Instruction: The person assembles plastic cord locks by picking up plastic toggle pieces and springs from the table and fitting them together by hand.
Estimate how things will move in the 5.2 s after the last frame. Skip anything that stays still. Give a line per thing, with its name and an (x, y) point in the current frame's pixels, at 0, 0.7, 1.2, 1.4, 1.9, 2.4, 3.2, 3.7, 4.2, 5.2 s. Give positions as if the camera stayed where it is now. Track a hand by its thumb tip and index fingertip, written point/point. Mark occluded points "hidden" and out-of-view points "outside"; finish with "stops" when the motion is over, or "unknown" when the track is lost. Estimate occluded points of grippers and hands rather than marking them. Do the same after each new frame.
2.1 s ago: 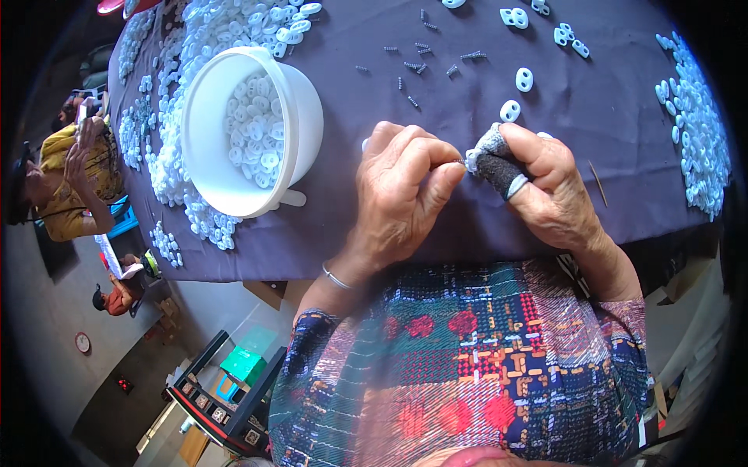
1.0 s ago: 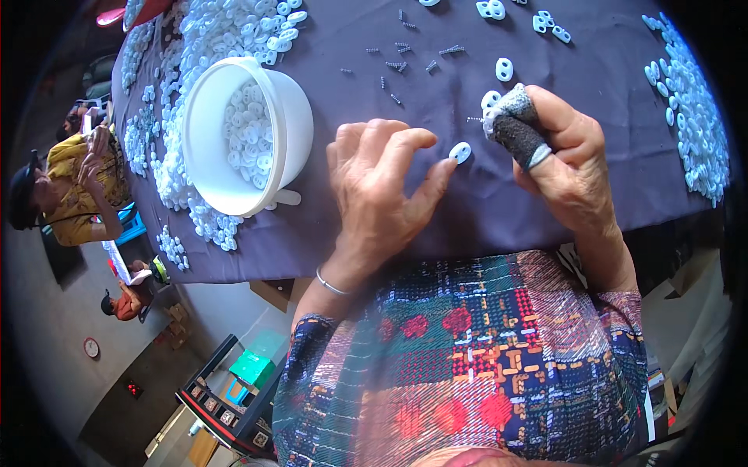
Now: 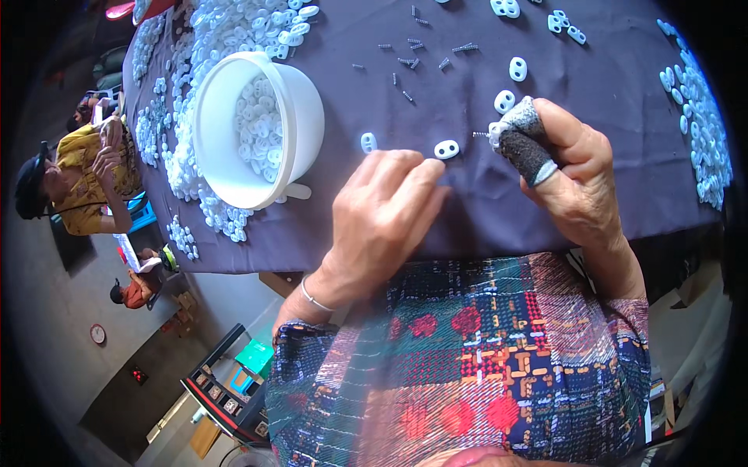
small white cord lock plunger: (494, 134) (496, 142) (491, 143) (487, 144) (485, 159) (478, 172) (472, 171) (471, 168) (462, 170) (468, 159)
small metal coil spring: (480, 134) (481, 141) (477, 143) (472, 145) (471, 161) (467, 175) hidden hidden hidden hidden
white oval cord lock housing: (446, 149) (447, 156) (443, 156) (452, 153) (449, 169) (453, 177) (462, 175) (462, 171) (454, 173) (460, 165)
left hand: (432, 186)/(433, 167) (438, 166)/(438, 155) (437, 170)/(420, 158) (449, 162)/(439, 149) (438, 167)/(437, 151) (442, 171)/(445, 163) (455, 171)/(454, 161) (456, 170)/(451, 159) (449, 174)/(444, 162) (448, 163)/(446, 153)
right hand: (508, 148)/(501, 127) (508, 157)/(499, 133) (503, 157)/(497, 135) (496, 158)/(492, 142) (494, 165)/(498, 159) (495, 182)/(496, 170) (492, 186)/(489, 168) (497, 182)/(493, 169) (486, 186)/(480, 173) (484, 173)/(486, 160)

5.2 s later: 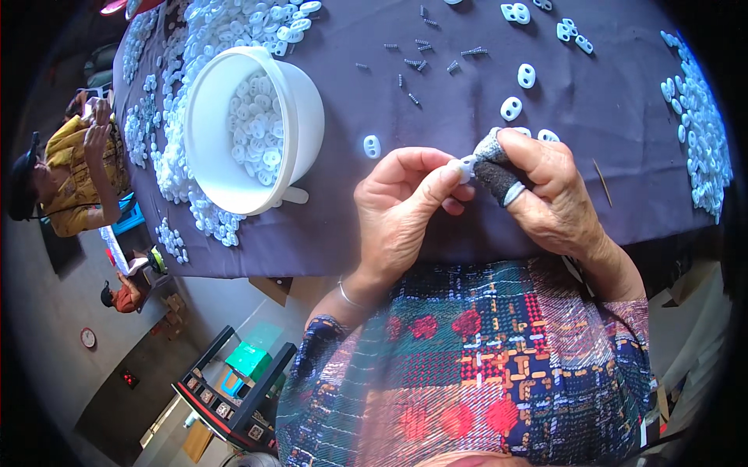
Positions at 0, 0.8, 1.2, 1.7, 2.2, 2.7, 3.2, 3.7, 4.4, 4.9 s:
left hand: (451, 169)/(449, 158) (456, 170)/(450, 158) (451, 163)/(448, 154) (453, 168)/(449, 160) (449, 167)/(444, 155) (443, 162)/(443, 157) (453, 172)/(461, 166) (455, 181)/(461, 172) (447, 180)/(453, 173) (457, 180)/(461, 174)
right hand: (487, 179)/(489, 166) (486, 177)/(483, 166) (482, 171)/(487, 159) (481, 172)/(479, 161) (476, 167)/(471, 157) (469, 186)/(474, 157) (473, 191)/(484, 171) (467, 198)/(477, 177) (460, 196)/(465, 181) unknown

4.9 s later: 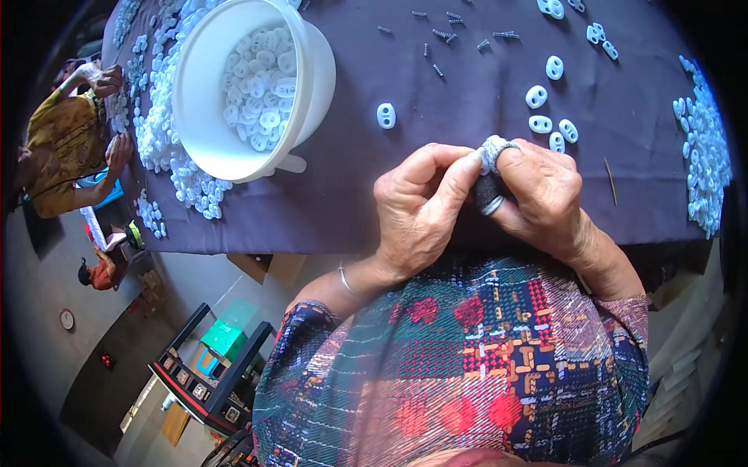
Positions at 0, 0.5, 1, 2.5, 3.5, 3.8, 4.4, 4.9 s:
white oval cord lock housing: (482, 160) (484, 155) (480, 154) (216, 98) hidden hidden hidden hidden
left hand: (474, 160)/(477, 155) (476, 157)/(477, 153) (476, 157)/(477, 154) (209, 104)/(194, 98) (460, 128)/(465, 106) (464, 143)/(469, 121) (494, 188)/(506, 173) (504, 203)/(518, 187)

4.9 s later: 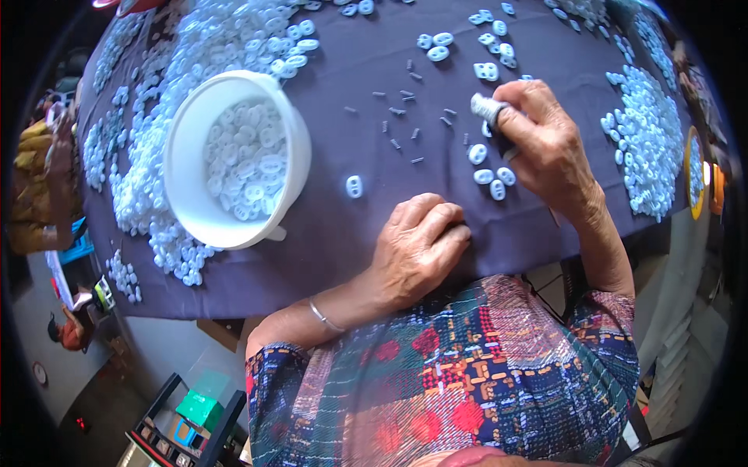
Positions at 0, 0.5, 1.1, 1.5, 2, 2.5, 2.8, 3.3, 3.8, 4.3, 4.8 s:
small white cord lock plunger: hidden hidden hidden (511, 140) (511, 140) (511, 130) (493, 151) (451, 200) (447, 202) (438, 211) (448, 215)
left hand: (456, 248)/(466, 233) (458, 266)/(483, 242) (460, 278)/(482, 258) (460, 283)/(482, 261) (451, 291)/(488, 259) (459, 293)/(486, 258) (469, 268)/(481, 243) (441, 206)/(447, 188) (436, 198)/(441, 197) (436, 216)/(435, 208) (443, 220)/(438, 214)
right hand: (516, 135)/(491, 108) (532, 100)/(516, 73) (521, 71)/(501, 42) (546, 123)/(534, 98) (548, 195)/(549, 169) (518, 148)/(520, 125) (525, 164)/(529, 148) (461, 207)/(470, 191) (469, 201)/(464, 173) (447, 218)/(446, 210) (454, 230)/(460, 214)

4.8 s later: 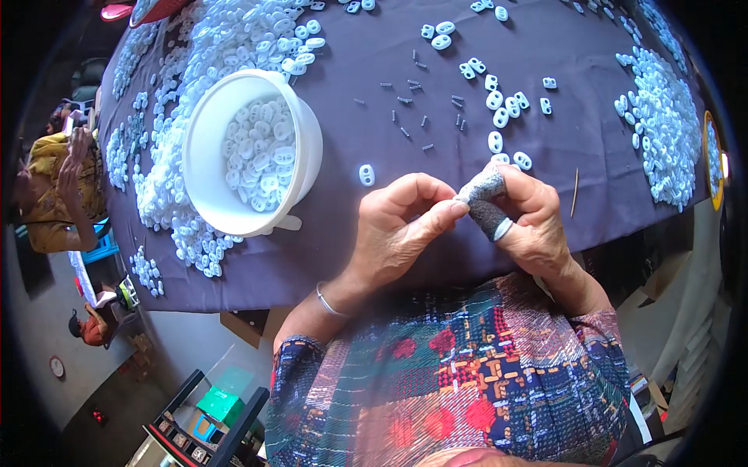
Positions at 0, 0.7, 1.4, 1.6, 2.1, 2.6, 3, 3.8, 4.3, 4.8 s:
small white cord lock plunger: (462, 201) (468, 178) (460, 172) (458, 170) (455, 171) (450, 176) (451, 169) (451, 173) stops
small metal coil spring: (428, 147) (429, 147) (449, 174) stops
left hand: (458, 207)/(453, 202) (420, 153)/(415, 143) (441, 182)/(426, 157) (443, 183)/(427, 158) (445, 186)/(428, 159) (438, 190)/(426, 167) (442, 183)/(427, 142) (443, 187)/(434, 177) (438, 183)/(432, 177) (440, 181)/(432, 182)
right hand: (469, 218)/(474, 201) (488, 191)/(484, 170) (471, 184)/(476, 177) (469, 182)/(475, 174) (468, 184)/(476, 172) (472, 188)/(473, 176) (467, 182)/(467, 171) (473, 187)/(470, 173) (463, 180)/(464, 179) (467, 185)/(468, 179)

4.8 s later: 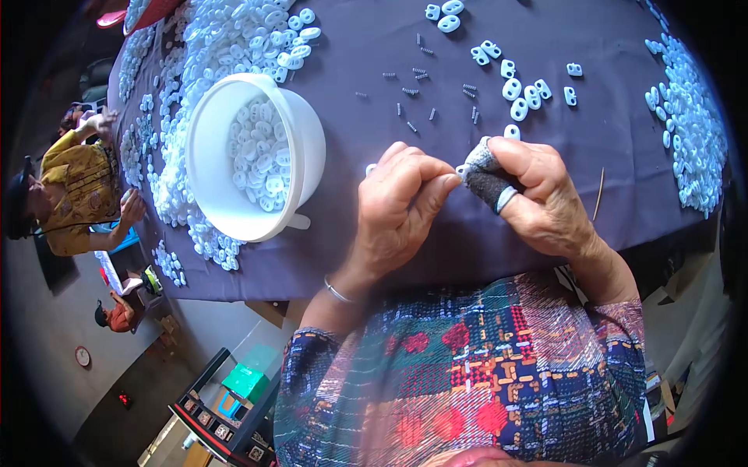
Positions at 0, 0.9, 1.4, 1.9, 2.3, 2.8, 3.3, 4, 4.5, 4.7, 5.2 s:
small white cord lock plunger: (462, 172) (461, 168) (482, 148) (557, 120) (552, 128) (481, 173) (472, 175) (469, 177) stops
small metal coil spring: (456, 175) (464, 161) (468, 152) (468, 161) (468, 169) (468, 178) (463, 180) hidden hidden hidden hidden
white oval cord lock housing: (449, 23) (449, 23) (449, 23) (448, 21) (453, 36) (445, 186) (452, 187) (458, 186) stops
left hand: (451, 178)/(443, 178) (459, 178)/(444, 177) (440, 178)/(430, 167) (444, 47)/(432, 32) (448, 44)/(429, 39) (422, 168)/(442, 171) (430, 176)/(448, 172) (436, 178)/(449, 171) (444, 181)/(448, 174) stops
right hand: (481, 181)/(482, 174) (478, 180)/(478, 180) (493, 159)/(494, 159) (577, 134)/(564, 115) (570, 143)/(558, 120) (490, 184)/(491, 181) (482, 189)/(483, 183) stops

